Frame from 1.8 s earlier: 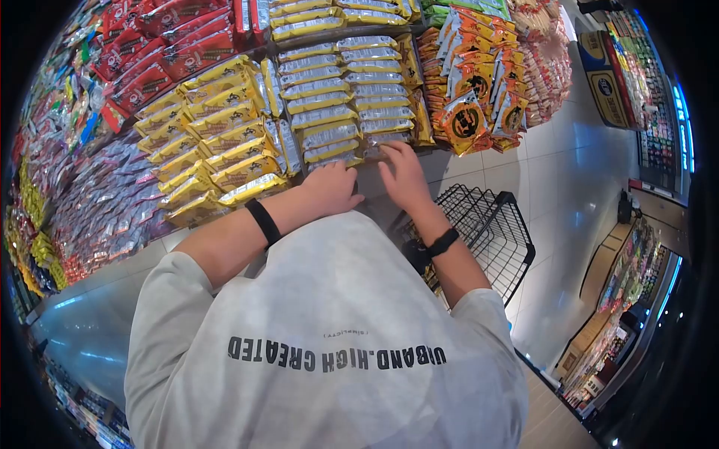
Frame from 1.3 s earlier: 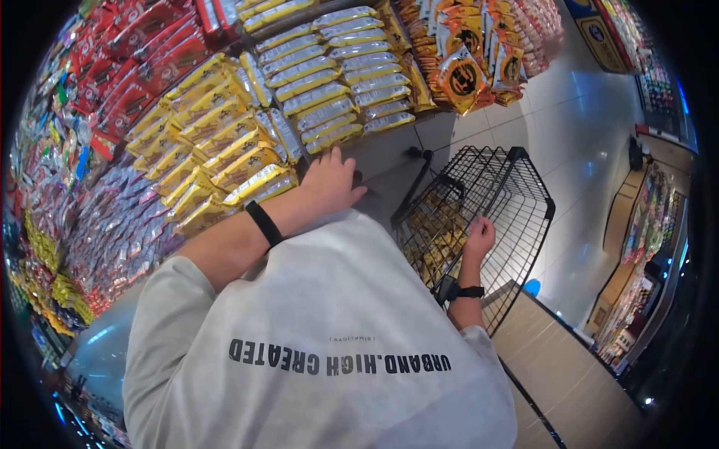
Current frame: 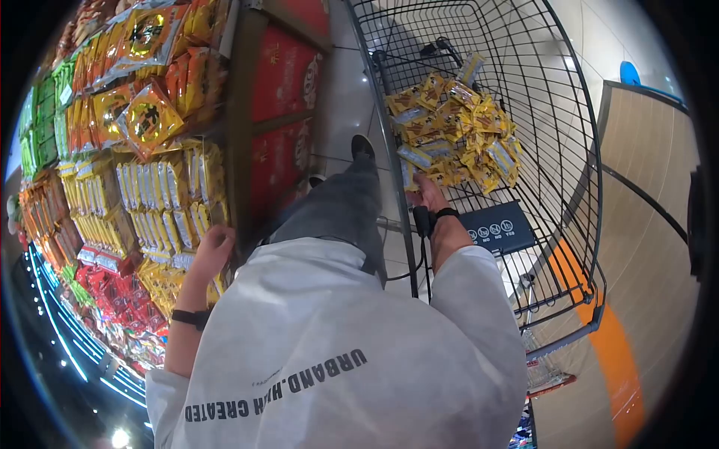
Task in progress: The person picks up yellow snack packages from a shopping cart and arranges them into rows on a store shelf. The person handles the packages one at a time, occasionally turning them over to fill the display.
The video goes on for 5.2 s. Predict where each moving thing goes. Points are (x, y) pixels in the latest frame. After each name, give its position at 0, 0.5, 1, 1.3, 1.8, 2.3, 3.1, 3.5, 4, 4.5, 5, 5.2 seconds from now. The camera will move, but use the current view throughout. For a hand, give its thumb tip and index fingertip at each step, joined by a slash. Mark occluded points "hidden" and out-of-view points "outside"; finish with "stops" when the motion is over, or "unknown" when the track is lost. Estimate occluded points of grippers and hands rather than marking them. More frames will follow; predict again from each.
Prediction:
yellow and silver snack pack: (409, 176) (427, 175) (452, 174) (483, 147) (165, 282) (185, 252) (195, 242) (193, 238) (197, 232) stops
left hand: (231, 236)/(233, 236) (231, 235)/(230, 240) (230, 243)/(225, 244) (226, 242)/(215, 239) (210, 238)/(214, 230) (183, 246)/(198, 239) (201, 254)/(194, 247) (199, 252)/(191, 244) (212, 249)/(204, 244) (221, 249)/(209, 244) (225, 245)/(208, 233) (221, 237)/(203, 224)
right hand: (414, 172)/(410, 177) (422, 169)/(421, 179) (449, 180)/(444, 166) (500, 158)/(499, 133) (174, 281)/(162, 282) (201, 275)/(192, 276) (204, 235)/(189, 232) (199, 228)/(189, 227) (202, 230)/(194, 223) (205, 228)/(204, 220) (186, 145)/(190, 141) (462, 44)/(451, 42)

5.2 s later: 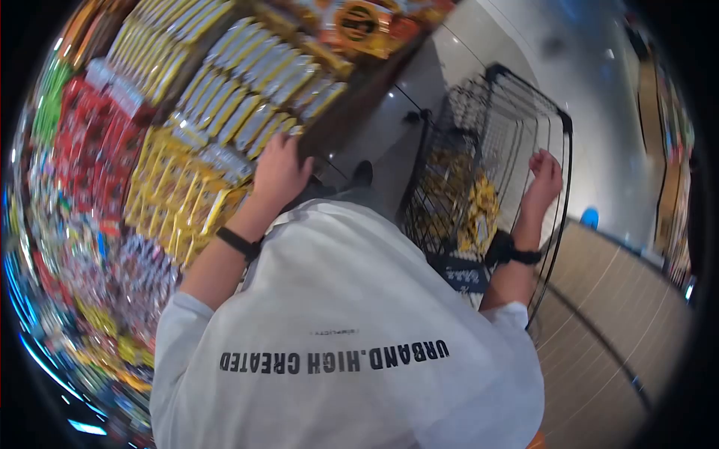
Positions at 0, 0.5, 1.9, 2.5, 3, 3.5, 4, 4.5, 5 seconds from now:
yellow and silver snack pack: hidden hidden (490, 223) (490, 138) (313, 82) (303, 85) (302, 78) (306, 74) (303, 83)
left hand: (306, 160)/(296, 136) (313, 146)/(305, 129) (308, 139)/(303, 132) (300, 121)/(289, 100) (281, 109)/(280, 93) (279, 112)/(280, 97) (279, 109)/(278, 101) (301, 101)/(303, 91) (303, 106)/(305, 92)
right hand: (546, 155)/(540, 150) (453, 223)/(448, 225) (497, 226)/(490, 225) (479, 171)/(488, 155) (296, 129)/(294, 105) (290, 108)/(292, 89) (290, 107)/(291, 98) (308, 113)/(307, 101) (512, 178)/(505, 179)

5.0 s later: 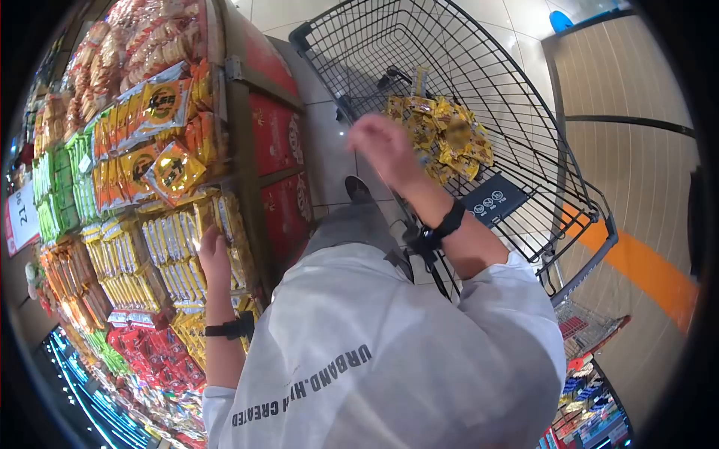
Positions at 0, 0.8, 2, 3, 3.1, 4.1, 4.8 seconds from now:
yellow and silver snack pack: hidden (439, 115) (392, 15) (203, 236) (202, 237) (202, 228) (206, 219)
left hand: (218, 237)/(213, 225) (226, 244)/(217, 231) (205, 230)/(214, 225) (208, 257)/(211, 261) (205, 256)/(209, 265) (223, 243)/(202, 242) (239, 229)/(201, 223)
right hand: (354, 135)/(354, 141) (434, 118)/(439, 115) (407, 50)/(410, 45) (207, 213)/(194, 216) (206, 214)/(193, 216) (216, 217)/(197, 216) (326, 93)/(325, 93)

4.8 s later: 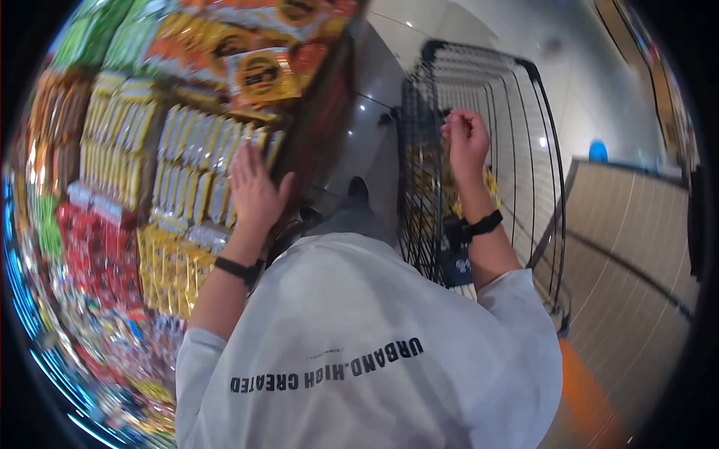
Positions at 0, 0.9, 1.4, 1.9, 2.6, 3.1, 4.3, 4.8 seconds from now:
yellow and silver snack pack: hidden (412, 201) (443, 212) (455, 159) (265, 145) (262, 144) hidden hidden
left hand: (287, 173)/(252, 144) (276, 171)/(259, 139) (268, 168)/(252, 139) (245, 167)/(247, 145) (248, 166)/(244, 150) (254, 175)/(242, 152) (269, 182)/(268, 162) (309, 192)/(317, 179)
right hand: (453, 116)/(452, 116) (416, 204)/(417, 202) (452, 206)/(448, 211) (470, 164)/(478, 151) (271, 151)/(274, 133) (262, 149)/(272, 123) (455, 215)/(452, 218) (469, 213)/(466, 213)

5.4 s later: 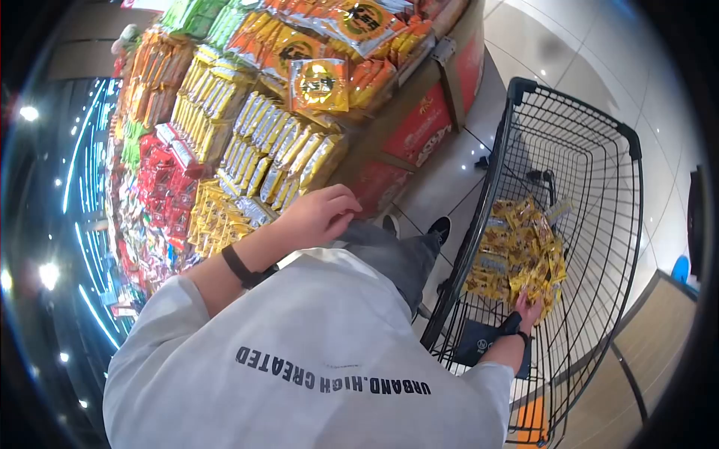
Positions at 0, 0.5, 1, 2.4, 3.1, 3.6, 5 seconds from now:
yellow and silver snack pack: (532, 294) (537, 291) hidden (249, 202) (261, 198) (263, 183) (268, 179)
left hand: (345, 217)/(354, 211) (321, 208)/(327, 200) (272, 187)/(241, 142) (258, 186)/(235, 149) (257, 187)/(235, 151) (257, 206)/(256, 192) (258, 199)/(259, 197)
right hand: (537, 296)/(531, 290) (545, 299)/(534, 296) (537, 302)/(532, 304) (258, 196)/(242, 191) (261, 185)/(253, 184) (267, 177)/(261, 176) (270, 170)/(269, 167)

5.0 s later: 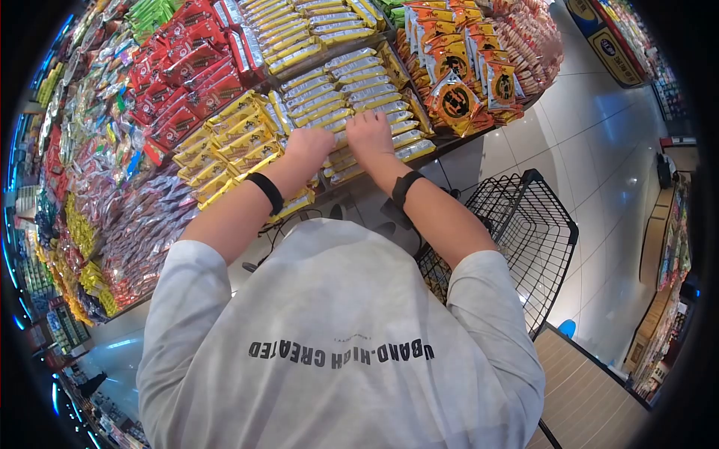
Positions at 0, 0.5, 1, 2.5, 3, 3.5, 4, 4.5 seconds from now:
yellow and silver snack pack: hidden hidden hidden (465, 315) (535, 286) (507, 169) (320, 147) (329, 157)
left hand: (320, 152)/(320, 149) (323, 153)/(320, 146) (335, 154)/(321, 145) (331, 152)/(317, 145) (323, 154)/(318, 142) (321, 152)/(317, 140) (314, 149)/(315, 141) (310, 157)/(307, 138)
right hand: (355, 132)/(356, 129) (375, 136)/(377, 127) (554, 268)/(550, 266) (453, 320)/(453, 326) (531, 299)/(535, 301) (523, 180)/(534, 170) (340, 151)/(331, 138) (347, 166)/(335, 153)

